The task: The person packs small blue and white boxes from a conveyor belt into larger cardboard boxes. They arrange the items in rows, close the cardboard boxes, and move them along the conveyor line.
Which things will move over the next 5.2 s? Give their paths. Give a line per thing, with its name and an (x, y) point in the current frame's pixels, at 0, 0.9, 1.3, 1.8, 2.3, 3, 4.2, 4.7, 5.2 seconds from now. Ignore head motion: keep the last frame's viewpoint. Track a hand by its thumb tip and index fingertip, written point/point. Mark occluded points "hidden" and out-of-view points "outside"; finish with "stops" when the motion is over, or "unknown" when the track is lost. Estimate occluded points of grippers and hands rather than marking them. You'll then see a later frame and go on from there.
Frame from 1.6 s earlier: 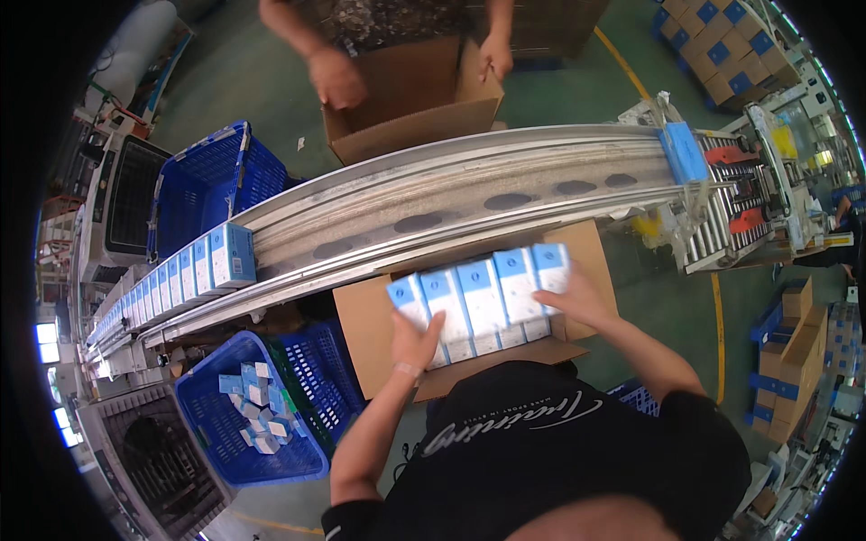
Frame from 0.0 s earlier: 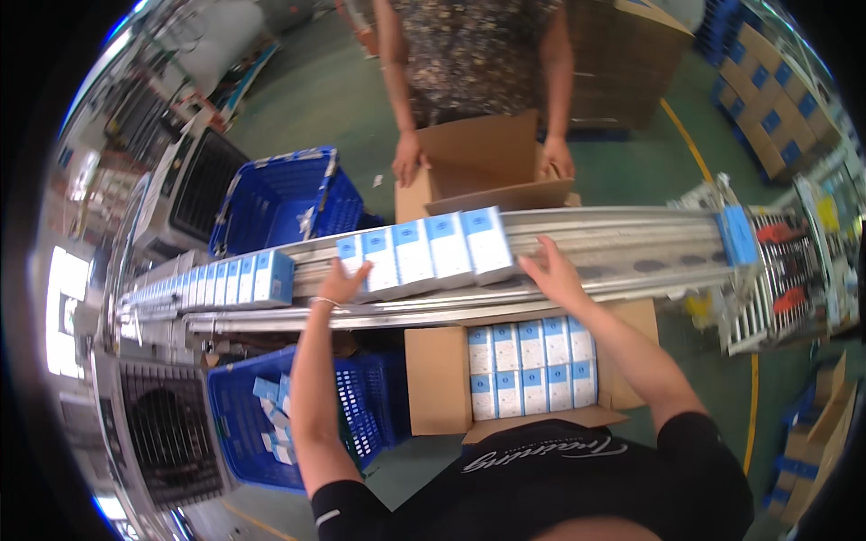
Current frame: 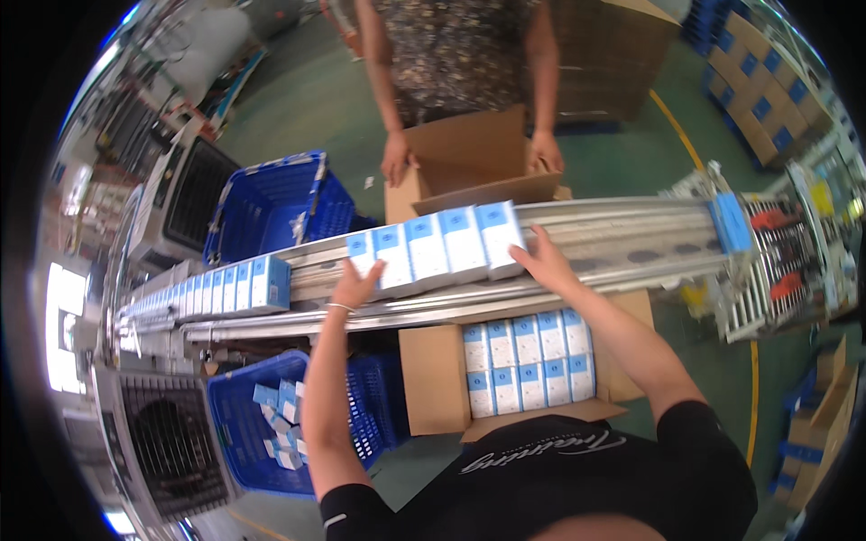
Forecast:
row of five blue and white packs: (434, 248) (531, 397) (534, 396) (535, 396) (535, 396) (535, 396) (535, 396) hidden hidden
row of five blue and white packs: (244, 287) (244, 287) (244, 287) (324, 274) (474, 245) (526, 343) (539, 360) hidden hidden
brown cardboard box: (526, 365) (526, 365) (526, 365) (526, 365) (526, 365) (526, 365) (536, 380) (533, 367) (617, 372)
left hand: (384, 267)/(357, 261) (504, 387)/(488, 373) (514, 392)/(497, 372) (279, 281)/(255, 291) (435, 260)/(394, 256) (484, 357)/(458, 354) (516, 370)/(532, 349) (446, 341)/(451, 341) (537, 327)/(549, 330)
right hand: (513, 251)/(533, 232) (589, 394)/(595, 390) (594, 394)/(600, 385) (538, 276)/(540, 274) (528, 234)/(548, 221) (583, 343)/(595, 319) (581, 411)/(577, 388) (599, 338)/(605, 334) (692, 366)/(680, 373)

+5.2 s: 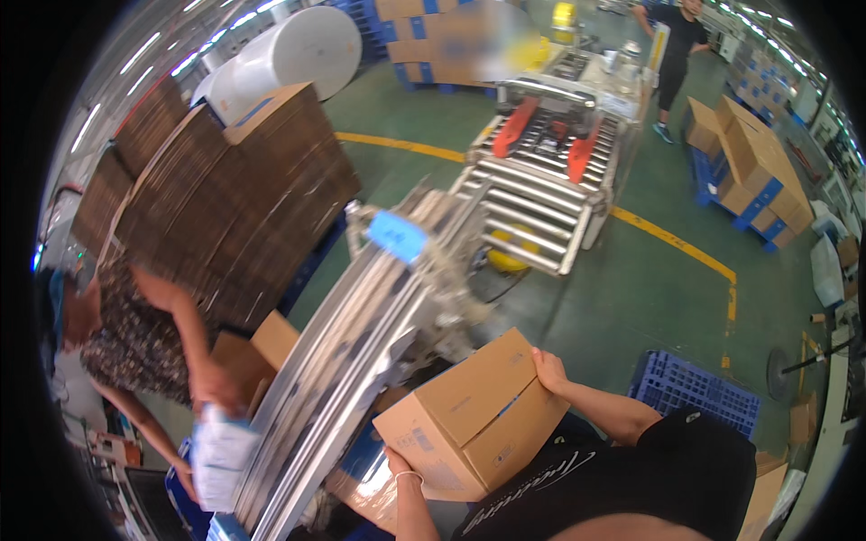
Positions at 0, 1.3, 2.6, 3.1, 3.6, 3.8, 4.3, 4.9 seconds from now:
brown cardboard box: (474, 417) (524, 142) hidden hidden hidden hidden hidden hidden
brown cardboard box: hidden hidden (683, 536) outside outside (355, 527) outside (367, 531)
left hand: (384, 444)/(401, 434) (498, 157)/(484, 166) (665, 455)/(671, 488) unknown
right hand: (533, 347)/(535, 357) (515, 145)/(522, 132) (565, 354)/(561, 356) (492, 456)/(463, 454) (338, 495)/(303, 486) (361, 529)/(328, 513) (376, 482)/(338, 465) (325, 472)/(336, 444)

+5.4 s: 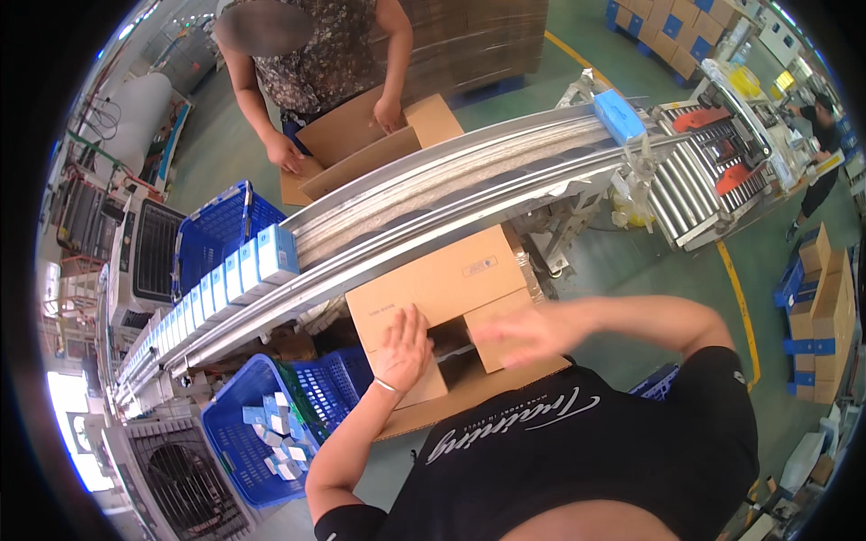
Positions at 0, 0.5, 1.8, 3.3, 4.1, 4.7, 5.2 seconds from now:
brown cardboard box: (451, 325) (441, 321) (464, 293) (445, 302) (439, 300) stops
left hand: (419, 333)/(413, 307) (386, 310)/(391, 297) (378, 308)/(361, 294) (396, 335)/(380, 319) (424, 368)/(426, 352) (427, 371)/(425, 351) (428, 375)/(427, 351)
right hand: (504, 362)/(477, 336) (526, 366)/(502, 330) (384, 372)/(374, 330) (522, 273)/(530, 246) stops

